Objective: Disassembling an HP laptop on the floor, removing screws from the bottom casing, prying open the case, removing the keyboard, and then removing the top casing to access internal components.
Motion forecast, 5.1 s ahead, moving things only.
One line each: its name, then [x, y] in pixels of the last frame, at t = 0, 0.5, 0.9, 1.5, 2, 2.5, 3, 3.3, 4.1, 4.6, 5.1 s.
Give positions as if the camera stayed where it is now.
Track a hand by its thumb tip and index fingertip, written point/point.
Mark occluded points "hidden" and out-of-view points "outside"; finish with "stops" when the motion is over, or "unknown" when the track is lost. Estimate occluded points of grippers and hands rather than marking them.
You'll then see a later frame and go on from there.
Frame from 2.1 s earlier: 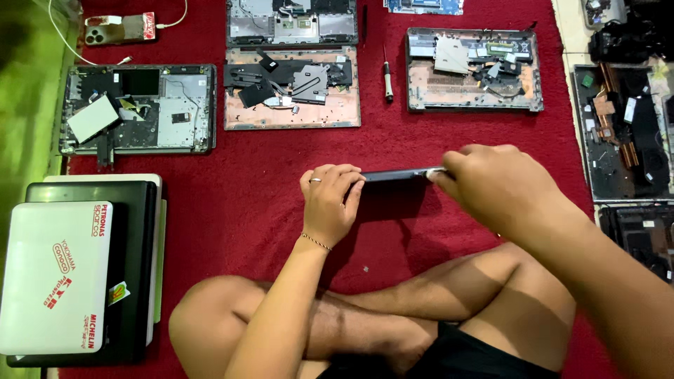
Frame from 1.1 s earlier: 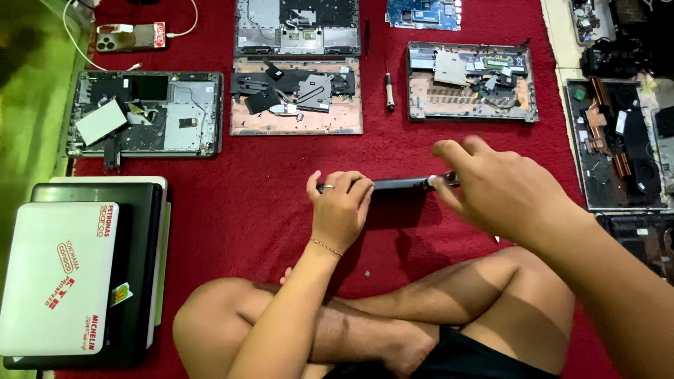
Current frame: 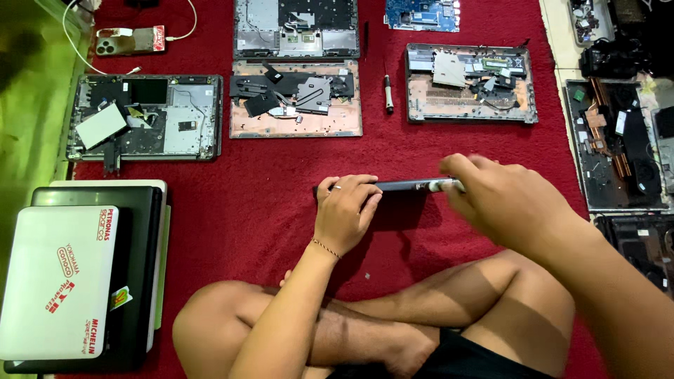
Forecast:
black and white screwdriver: [447, 185] [449, 184] [454, 180] [424, 182] [471, 169] [495, 179] [485, 184] [490, 180] [494, 178] [491, 181] [490, 182]
right hand: [449, 189]/[461, 174] [449, 188]/[452, 164] [463, 186]/[471, 174] [434, 184]/[442, 176] [474, 178]/[488, 163] [502, 188]/[513, 175] [492, 197]/[505, 187] [496, 190]/[508, 179] [505, 184]/[508, 176] [500, 191]/[501, 177] [500, 191]/[502, 180]

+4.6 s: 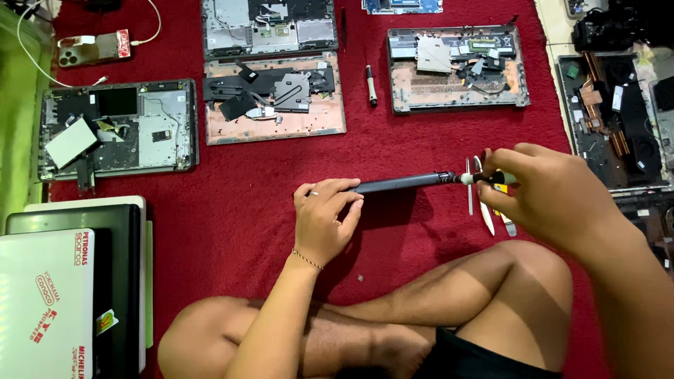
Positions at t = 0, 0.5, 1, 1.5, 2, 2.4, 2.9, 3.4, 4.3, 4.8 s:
right hand: [487, 188]/[488, 173] [487, 188]/[489, 177] [487, 190]/[490, 176] [480, 192]/[485, 182] [494, 187]/[496, 172] [490, 189]/[496, 172] [476, 177]/[503, 176] [469, 190]/[467, 161] [474, 182]/[492, 166] [487, 185]/[496, 170]

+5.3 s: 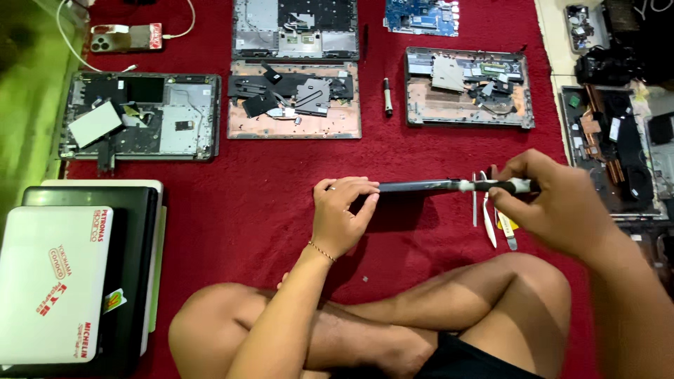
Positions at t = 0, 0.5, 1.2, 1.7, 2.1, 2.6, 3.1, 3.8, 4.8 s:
black HP laptop: [389, 187] [387, 189] [392, 191] [381, 192] [382, 192] [379, 194] [386, 190] [374, 215] [375, 214]
black and white screwdriver: [479, 185] [434, 188] [425, 162] [412, 158] [411, 159] [407, 167] [483, 166] [442, 192] [441, 201]
left hand: [374, 195]/[377, 198] [375, 196]/[377, 196] [373, 198]/[374, 197] [258, 214]/[266, 216] [285, 232]/[271, 225] [315, 226]/[305, 191] [338, 197]/[322, 190] [328, 231]/[313, 226] [320, 226]/[319, 238]
right hand: [498, 196]/[507, 178] [447, 194]/[456, 184] [435, 184]/[430, 183] [413, 179]/[423, 179] [413, 178]/[423, 177] [401, 188]/[422, 181] [461, 179]/[464, 187] [441, 212]/[451, 212] [416, 262]/[422, 223]

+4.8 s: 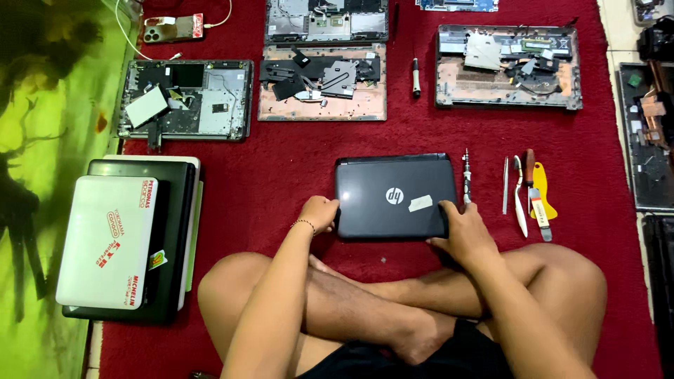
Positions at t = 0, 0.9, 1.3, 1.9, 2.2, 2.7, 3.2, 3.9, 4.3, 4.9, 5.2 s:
black HP laptop: [396, 197] [395, 196] [393, 167] [394, 167] [394, 167] [394, 167] [397, 168] [389, 162] stops
flat metal pry tool with white label: [539, 214] [539, 214] [539, 214] [539, 214] [542, 214] [539, 185] [395, 224] [370, 175] [362, 171] [357, 169] [373, 167]
left hand: [340, 206]/[338, 218] [340, 208]/[341, 215] [342, 208]/[340, 216] [352, 200]/[352, 195] [352, 200]/[351, 182] [329, 131]/[318, 99] [354, 126]/[358, 100] [342, 199]/[342, 182] [348, 196]/[347, 179] stops
right hand: [433, 244]/[442, 205] [431, 153]/[432, 149] [424, 90]/[422, 81] [534, 156]/[540, 138] [547, 201]/[550, 196] [529, 185]/[537, 182] [394, 241]/[395, 234] [374, 178]/[377, 176] [372, 176]/[370, 172] [362, 167]/[367, 169] [380, 170]/[380, 170]

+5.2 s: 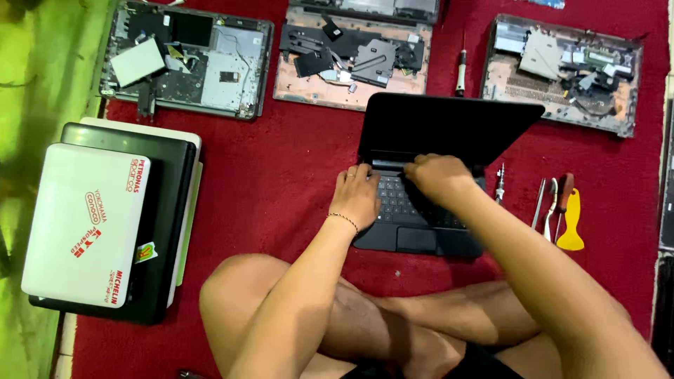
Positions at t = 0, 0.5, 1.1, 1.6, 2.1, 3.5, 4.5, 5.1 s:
flat metal pry tool with white label: [404, 174] [428, 177] [458, 184] [457, 184] [457, 185] [445, 185] [429, 183] [405, 179]
left hand: [376, 203]/[376, 181] [395, 208]/[401, 181] [394, 210]/[397, 184] [392, 207]/[396, 186] [389, 205]/[394, 182] [388, 202]/[391, 184] [378, 193]/[379, 183] [353, 177]/[366, 173]
right hand: [411, 178]/[408, 176] [435, 180]/[432, 180] [461, 189]/[462, 185] [458, 183]/[463, 182] [459, 187]/[458, 186] [449, 185]/[454, 186] [432, 186]/[439, 185] [410, 182]/[410, 178]

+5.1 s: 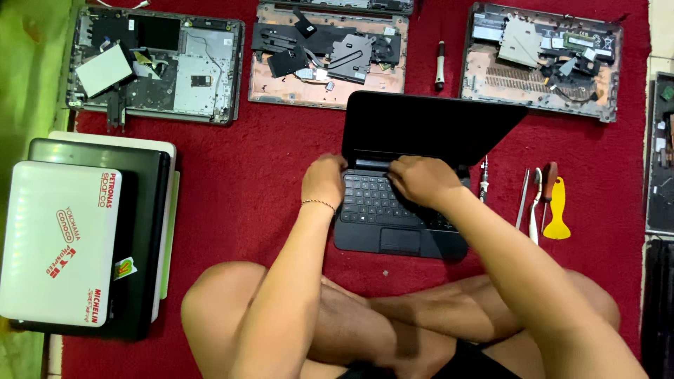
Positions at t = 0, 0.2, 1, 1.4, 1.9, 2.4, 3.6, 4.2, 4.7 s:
flat metal pry tool with white label: [388, 175] [369, 172] [427, 176] [512, 225] [510, 222] [510, 222] [510, 222] hidden hidden
black laptop keyboard: [398, 204] [398, 204] [395, 201] [417, 211] [411, 241] [416, 242] [255, 200] [257, 206] [257, 206]
left hand: [335, 175]/[349, 170] [331, 176]/[342, 169] [350, 184]/[352, 174] [355, 203]/[353, 192] [345, 245]/[349, 235] [349, 251]/[356, 233] [239, 260]/[238, 247] [210, 233]/[216, 228] [307, 204]/[302, 201]
right hand: [393, 178]/[393, 173] [374, 174]/[374, 169] [430, 185]/[427, 176] [506, 213]/[518, 197] [467, 256]/[458, 244] [467, 260]/[459, 243] [277, 227]/[282, 194] [476, 218]/[474, 204] [478, 203]/[489, 189]

